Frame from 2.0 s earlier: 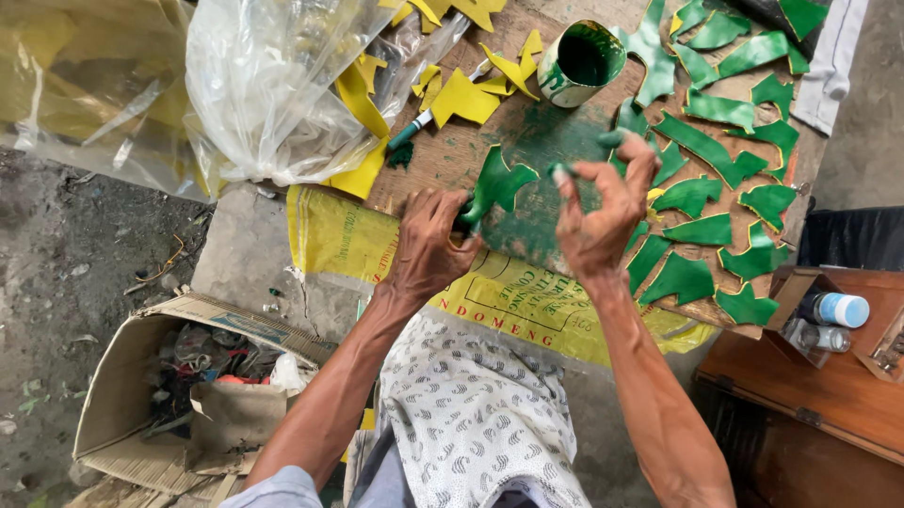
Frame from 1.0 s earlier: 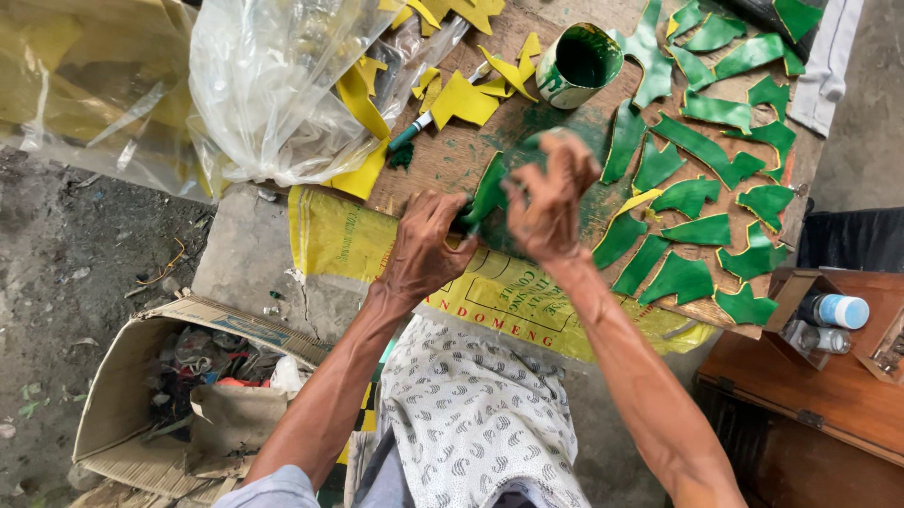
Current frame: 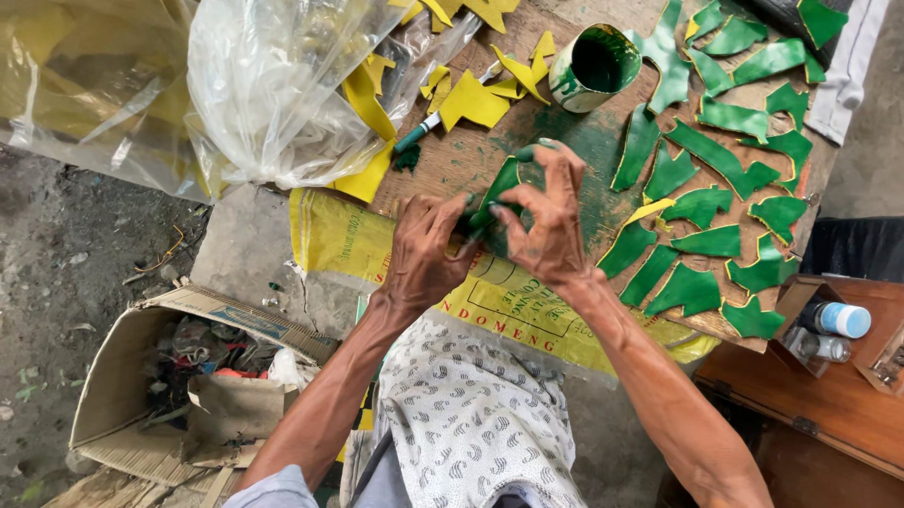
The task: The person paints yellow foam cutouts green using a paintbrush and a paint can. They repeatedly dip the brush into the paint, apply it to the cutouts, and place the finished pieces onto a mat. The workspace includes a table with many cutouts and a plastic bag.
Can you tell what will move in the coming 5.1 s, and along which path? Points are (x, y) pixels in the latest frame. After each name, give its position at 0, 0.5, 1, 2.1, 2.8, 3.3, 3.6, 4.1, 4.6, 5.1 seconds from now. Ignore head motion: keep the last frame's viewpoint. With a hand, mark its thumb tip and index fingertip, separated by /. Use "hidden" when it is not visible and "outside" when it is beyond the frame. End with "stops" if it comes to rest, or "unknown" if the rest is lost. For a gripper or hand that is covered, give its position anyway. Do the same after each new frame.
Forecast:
small branched green cutout: (499, 192) (503, 193) (503, 197) (731, 22) (823, 5) outside outside outside outside hidden
curled green cutout with yellow underside: hidden hidden hidden hidden outside outside outside outside (514, 12) (498, 189)
small green paint-soaked dauber: (496, 207) (557, 173) (551, 233) (637, 243) (680, 217) (680, 230) (647, 211) (629, 207) (627, 217) (576, 214)
left hand: (476, 238)/(466, 194) (469, 241)/(460, 194) (472, 258)/(462, 194) (673, 46)/outside (770, 16)/outside outside outside outside (521, 9)/outside (487, 228)/(502, 216)
right hand: (495, 208)/(506, 200) (561, 176)/(575, 176) (550, 236)/(563, 231) (635, 246)/(651, 244) (675, 221)/(689, 218) (677, 237)/(688, 229) (648, 222)/(659, 208) (623, 219)/(635, 204) (622, 230)/(631, 217) (573, 221)/(582, 208)

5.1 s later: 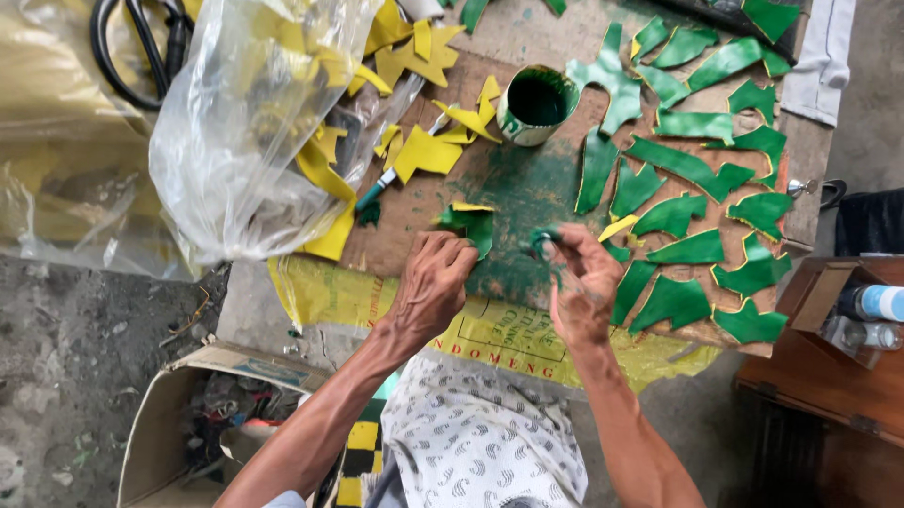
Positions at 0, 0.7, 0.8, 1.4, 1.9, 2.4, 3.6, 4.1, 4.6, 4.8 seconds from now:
curled green cutout with yellow underside: (470, 226) (466, 213) (464, 213) (475, 225) (469, 222) (489, 219) hidden hidden hidden hidden
long tapered green cutout: (595, 169) (595, 169) (595, 169) (595, 169) (595, 169) (595, 169) (601, 167) (566, 182) stops
small green paint-soaked dauber: (544, 241) (494, 204) (491, 203) (494, 209) (498, 216) (523, 211) (657, 200) (604, 199) (593, 191) (586, 189)
left hand: (459, 269)/(471, 256) (463, 256)/(464, 237) (463, 254)/(460, 228) (458, 221)/(440, 206) (446, 208)/(465, 195) (469, 230)/(482, 206) (604, 209)/(578, 179) (555, 230)/(534, 205) stops
right hand: (542, 249)/(548, 235) (499, 208)/(500, 199) (497, 210)/(498, 201) (495, 214)/(498, 203) (499, 219)/(504, 209) (534, 215)/(538, 206) (656, 202)/(664, 196) (600, 203)/(614, 199) (583, 199)/(596, 195) (581, 194)/(595, 193)

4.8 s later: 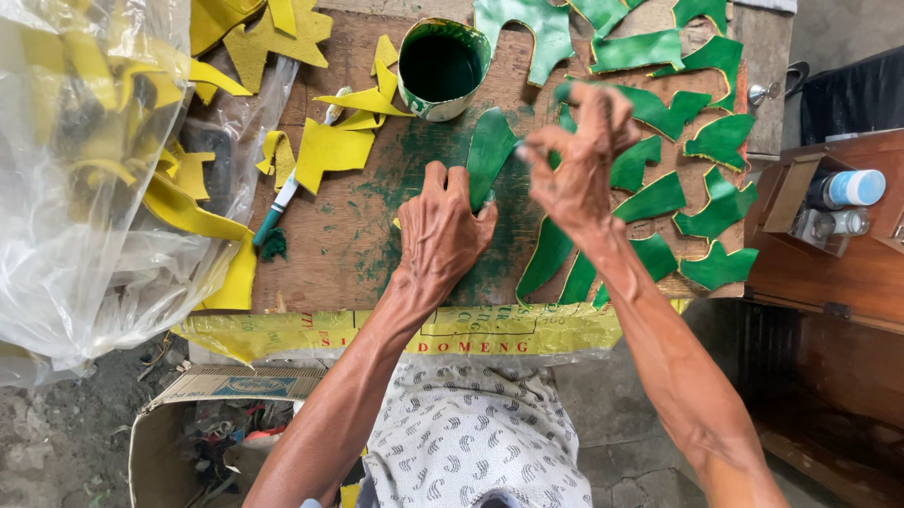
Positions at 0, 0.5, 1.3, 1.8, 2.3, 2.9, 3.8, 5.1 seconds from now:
curled green cutout with yellow underside: hidden hidden hidden (415, 228) (387, 236) (392, 239) (399, 232) (399, 232)
long tapered green cutout: (489, 152) (493, 155) (540, 135) (517, 131) stops
small green paint-soaked dauber: (520, 148) (523, 143) (632, 157) (475, 242) (419, 215) (424, 215) (430, 221) hidden
left hand: (491, 203)/(461, 189) (496, 207)/(463, 190) (533, 185)/(493, 174) (398, 205)/(383, 196) (368, 258)/(372, 237) (378, 270)/(374, 240) (384, 281)/(390, 230) (370, 286)/(399, 214)
right hand: (516, 155)/(531, 151) (533, 145)/(544, 137) (628, 163)/(645, 154) (479, 250)/(484, 236) (428, 219)/(427, 211) (435, 216)/(432, 208) (435, 223)/(434, 212) (468, 50)/(440, 43)

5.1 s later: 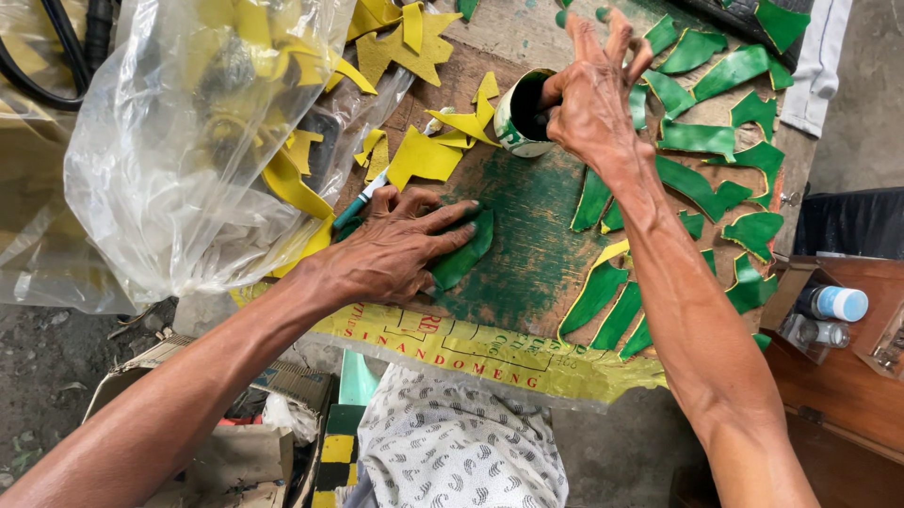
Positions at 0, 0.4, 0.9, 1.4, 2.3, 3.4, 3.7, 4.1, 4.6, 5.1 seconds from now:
small green paint-soaked dauber: hidden (563, 108) (525, 205) (467, 268) (443, 294) (455, 261) (465, 260) (483, 220) (460, 268) (477, 196)
left hand: (422, 288)/(470, 231) (428, 292)/(470, 229) (427, 294)/(467, 230) (423, 289)/(457, 236) (432, 288)/(458, 237) (430, 283)/(455, 236) (418, 281)/(454, 238) (417, 281)/(456, 235) stops
right hand: (563, 111)/(543, 99) (564, 108)/(571, 88) (535, 209)/(538, 196) (467, 271)/(471, 264) (443, 292)/(447, 284) (455, 264)/(462, 257) (463, 262)/(477, 258) (482, 225)/(499, 223) (464, 272)/(474, 266) (475, 204)/(493, 198)

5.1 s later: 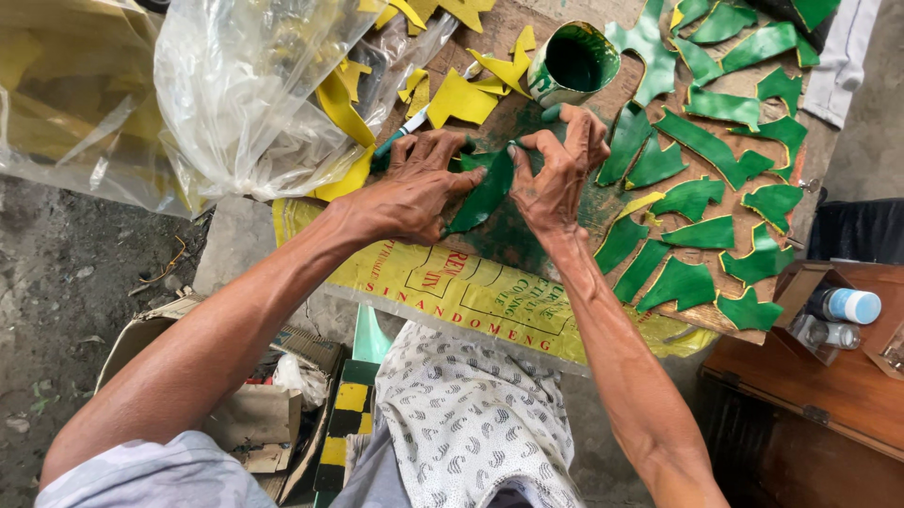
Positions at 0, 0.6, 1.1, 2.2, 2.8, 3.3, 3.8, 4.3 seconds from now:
small green paint-soaked dauber: (513, 145) (467, 221) (465, 224) (512, 159) (494, 186) (496, 165) (481, 173) (475, 170)
left hand: (446, 218)/(485, 177) (451, 237)/(490, 176) (454, 216)/(489, 182) (440, 221)/(483, 176) (447, 221)/(485, 179) (433, 230)/(468, 169) (447, 204)/(452, 188) (447, 192)/(445, 159)
right hand: (510, 154)/(528, 149) (465, 226)/(476, 219) (468, 221)/(484, 226) (513, 167)/(526, 161) (499, 193)/(508, 185) (493, 170)/(507, 165) (487, 175)/(500, 167) (479, 176)/(493, 169)

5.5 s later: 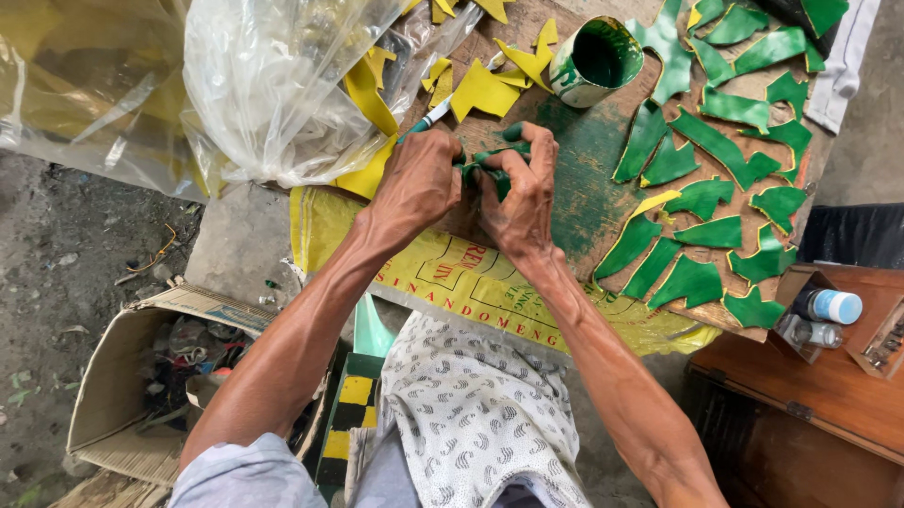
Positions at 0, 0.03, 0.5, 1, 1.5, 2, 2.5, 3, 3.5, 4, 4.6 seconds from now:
curled green cutout with yellow underside: (473, 172) (472, 172) (476, 180) (484, 165) (491, 176) (462, 178) (466, 177) (474, 173) (473, 176) (490, 181) (477, 176)
small green paint-soaked dauber: (480, 164) (479, 164) (476, 163) (494, 157) (502, 153) (468, 163) (473, 158) (486, 147) (485, 163) (503, 150) (487, 161)
left hand: (451, 172)/(443, 171) (449, 172)/(444, 169) (444, 175)/(442, 171) (460, 155)/(460, 162) (462, 163)/(450, 174) (431, 236)/(441, 218) (439, 236)/(452, 216) (442, 230)/(459, 212) (441, 229)/(458, 210) (464, 198)/(467, 185) (460, 197)/(469, 133)
right hand: (480, 179)/(491, 168) (480, 177)/(491, 167) (478, 173)/(488, 161) (496, 165)/(505, 157) (502, 159)/(507, 154) (471, 169)/(484, 160) (474, 165)/(489, 159) (483, 157)/(500, 153) (481, 165)/(497, 160) (498, 158)/(515, 157) (482, 173)/(496, 166)

